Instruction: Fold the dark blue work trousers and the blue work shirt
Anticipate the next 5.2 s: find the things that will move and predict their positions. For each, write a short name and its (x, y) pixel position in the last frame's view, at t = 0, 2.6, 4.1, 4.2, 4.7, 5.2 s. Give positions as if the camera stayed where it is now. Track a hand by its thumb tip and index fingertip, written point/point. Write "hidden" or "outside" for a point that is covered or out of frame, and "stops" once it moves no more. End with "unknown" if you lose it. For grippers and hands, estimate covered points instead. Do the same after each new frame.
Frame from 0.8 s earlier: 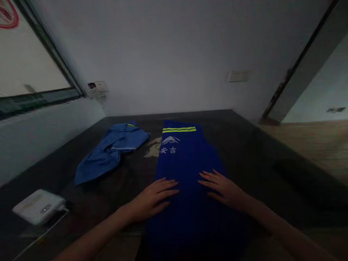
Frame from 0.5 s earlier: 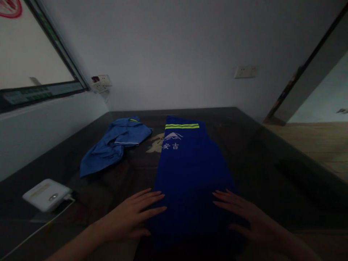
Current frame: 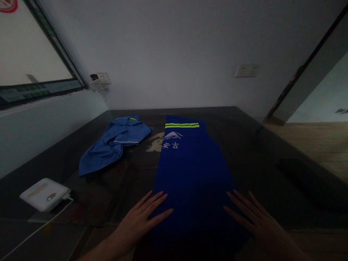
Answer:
dark blue work trousers: (191, 185) (190, 161) (188, 159) stops
left hand: (152, 214)/(171, 211) (169, 130)/(169, 136) (169, 129)/(165, 128) (169, 127)/(165, 128) (169, 129)/(166, 129) (169, 128)/(167, 131)
right hand: (249, 217)/(224, 209) (203, 133)/(206, 136) (203, 129)/(205, 131) (204, 129)/(206, 131) (203, 130)/(206, 130) (206, 130)/(205, 127)

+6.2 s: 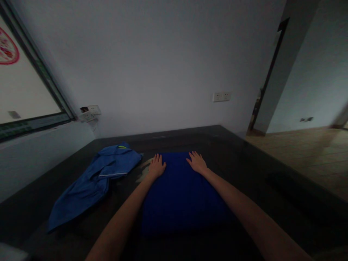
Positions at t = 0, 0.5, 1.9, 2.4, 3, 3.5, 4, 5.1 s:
dark blue work trousers: (182, 188) (182, 188) (180, 189) (180, 188) (182, 185) (182, 185) (182, 183) (186, 194)
left hand: (165, 162)/(161, 156) (166, 162)/(161, 156) (158, 154)/(158, 154) (158, 153)/(158, 153) (143, 180)/(144, 178) (145, 233)/(145, 211) (149, 219)/(147, 203) (150, 231)/(153, 224)
right hand: (187, 158)/(189, 153) (187, 160)/(189, 153) (194, 153)/(196, 152) (193, 152)/(194, 149) (215, 172)/(213, 172) (226, 222)/(234, 216) (225, 213)/(224, 201) (248, 210)/(246, 208)

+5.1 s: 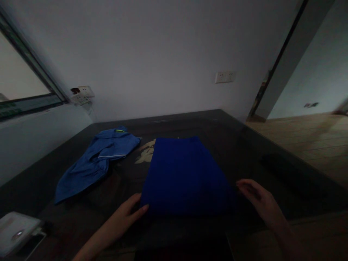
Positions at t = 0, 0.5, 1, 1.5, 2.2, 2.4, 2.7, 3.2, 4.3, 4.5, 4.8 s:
left hand: (148, 204)/(150, 198) (149, 192)/(145, 176) (150, 194)/(150, 179) (148, 198)/(156, 188) (173, 170)/(171, 160) (175, 170)/(174, 159) (174, 171)/(174, 159) (170, 155)/(168, 148) (202, 201)/(206, 183) (204, 221)/(215, 199) (204, 209)/(212, 188)
right hand: (240, 187)/(238, 186) (226, 202)/(233, 201) (231, 203)/(236, 204) (235, 195)/(238, 192) (243, 196)/(241, 184) (210, 188)/(204, 177) (206, 184)/(201, 172) (207, 186)/(202, 173) (235, 186)/(230, 181) (245, 197)/(240, 190) (247, 197)/(239, 189)

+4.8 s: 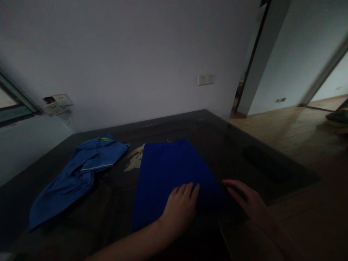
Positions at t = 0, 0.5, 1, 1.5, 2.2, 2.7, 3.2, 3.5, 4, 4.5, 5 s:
dark blue work trousers: (173, 178) (171, 169) (172, 174) (172, 180) stops
left hand: (193, 205)/(199, 185) (186, 185)/(192, 175) (191, 199)/(199, 190) (198, 211)/(198, 191) (159, 173)/(160, 164) (166, 187)/(168, 174) (163, 185)/(166, 174) (146, 172)/(147, 163) (140, 168)/(141, 161) (140, 168)/(142, 161) (142, 169)/(144, 163)
right hand: (229, 188)/(223, 181) (203, 178)/(194, 165) (214, 188)/(203, 176) (213, 165)/(209, 160) (186, 167)/(185, 157) (183, 190)/(179, 173) (193, 183)/(190, 173) (220, 177)/(217, 167) (215, 174)/(209, 171) (199, 160)/(194, 166) (197, 167)/(192, 159)

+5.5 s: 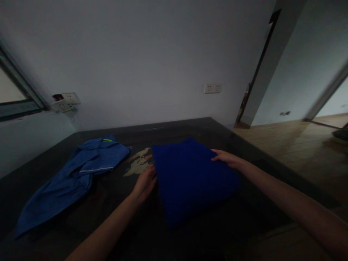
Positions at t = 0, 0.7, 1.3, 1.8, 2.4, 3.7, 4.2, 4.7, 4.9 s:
dark blue work trousers: (189, 175) (214, 149) (230, 142) (231, 142) (232, 137) stops
left hand: (156, 170)/(155, 164) (186, 143)/(185, 141) (206, 137)/(205, 134) (208, 138)/(207, 135) (234, 152)/(233, 146) (237, 163)/(239, 151) (237, 162)/(239, 151) (235, 164)/(238, 154) (234, 164)/(237, 154)
right hand: (211, 161)/(204, 151) (228, 141)/(221, 136) (245, 139)/(240, 135) (246, 141)/(243, 137) (243, 146)/(240, 141) (198, 136)/(196, 133) unknown

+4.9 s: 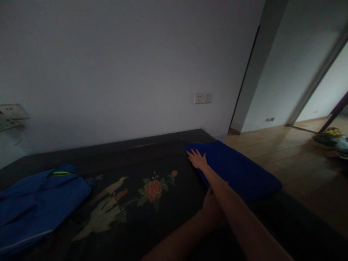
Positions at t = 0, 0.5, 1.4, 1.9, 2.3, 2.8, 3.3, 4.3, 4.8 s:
lighter blue work shirt: (37, 205) (37, 205) (37, 205) (37, 205) outside outside (35, 250) outside outside
left hand: (240, 212)/(242, 193) (240, 210)/(241, 191) (227, 221)/(229, 201) (26, 232)/(43, 215) outside outside (47, 246)/(48, 223) outside/(100, 255) outside/(107, 255)
right hand: (189, 157)/(187, 152) (189, 156)/(187, 152) (184, 165)/(183, 158) (131, 197)/(126, 196) (46, 234)/(46, 211) (62, 223)/(60, 216) (108, 233)/(100, 228) (188, 211)/(189, 205) (179, 229)/(178, 218)

